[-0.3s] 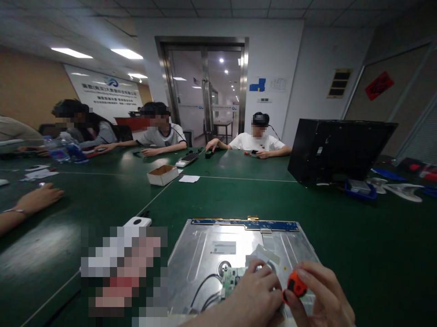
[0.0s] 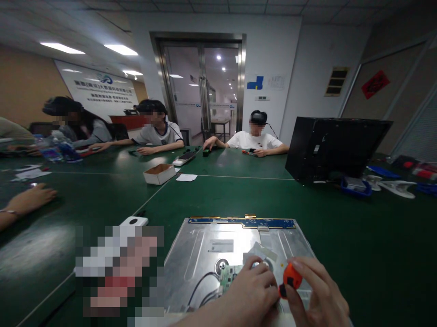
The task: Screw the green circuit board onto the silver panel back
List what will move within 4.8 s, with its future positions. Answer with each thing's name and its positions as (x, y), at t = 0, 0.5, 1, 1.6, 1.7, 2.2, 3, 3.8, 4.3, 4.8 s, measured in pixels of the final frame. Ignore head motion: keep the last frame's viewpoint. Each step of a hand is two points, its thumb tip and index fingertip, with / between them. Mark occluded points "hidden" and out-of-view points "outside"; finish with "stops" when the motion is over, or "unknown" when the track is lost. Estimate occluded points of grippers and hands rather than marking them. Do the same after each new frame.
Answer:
left hand: (279, 309)/(277, 301) (280, 309)/(278, 294) (277, 311)/(275, 295) (277, 311)/(274, 294) (277, 309)/(273, 295) (276, 315)/(272, 299) (279, 317)/(272, 297) (278, 314)/(278, 291) (279, 309)/(273, 294) (279, 311)/(273, 295)
right hand: (290, 284)/(289, 270) (288, 281)/(289, 266) (286, 285)/(288, 268) (290, 284)/(288, 256) (291, 284)/(288, 256) (292, 285)/(286, 253) (289, 285)/(285, 253) (285, 283)/(286, 267) (293, 287)/(288, 257) (293, 288)/(286, 259)

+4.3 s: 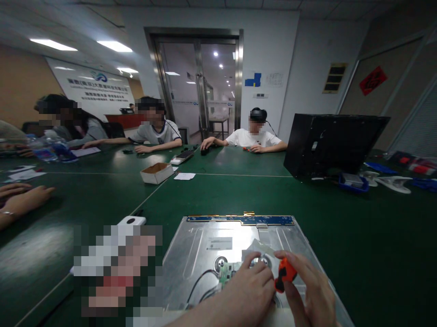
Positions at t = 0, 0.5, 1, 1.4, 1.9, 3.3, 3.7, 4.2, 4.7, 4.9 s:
left hand: (277, 304)/(271, 290) (278, 306)/(271, 291) (277, 310)/(274, 290) (280, 318)/(274, 290) (276, 317)/(278, 289) (277, 310)/(274, 290) (277, 302)/(273, 290) (277, 303)/(274, 288) (278, 305)/(274, 291) (280, 314)/(275, 288)

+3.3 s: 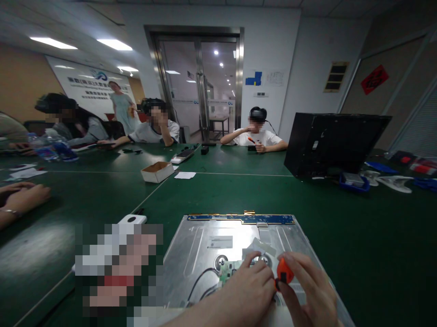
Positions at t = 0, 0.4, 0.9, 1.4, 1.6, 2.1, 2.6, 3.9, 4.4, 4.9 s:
left hand: (277, 308)/(274, 288) (277, 301)/(273, 289) (277, 302)/(274, 286) (278, 303)/(274, 289) (280, 312)/(275, 287) (278, 306)/(273, 287) (278, 299)/(273, 287) stops
right hand: (287, 280)/(281, 257) (291, 284)/(291, 253) (288, 281)/(286, 252) (291, 281)/(286, 251) (285, 282)/(285, 256) stops

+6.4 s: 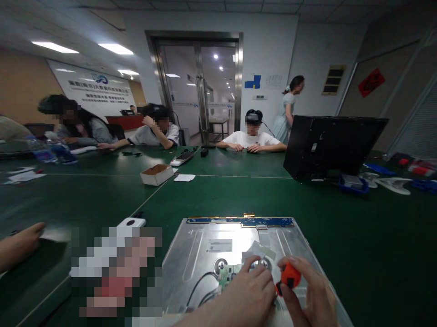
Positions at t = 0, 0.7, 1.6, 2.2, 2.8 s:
orange and black screwdriver: (290, 276) (291, 278) (295, 283) stops
left hand: (277, 301)/(277, 288) (276, 304)/(274, 291) (275, 310)/(269, 297) (285, 326)/(271, 294) outside/(269, 297)
right hand: (283, 287)/(284, 264) (284, 287)/(286, 265) (289, 291)/(293, 270) stops

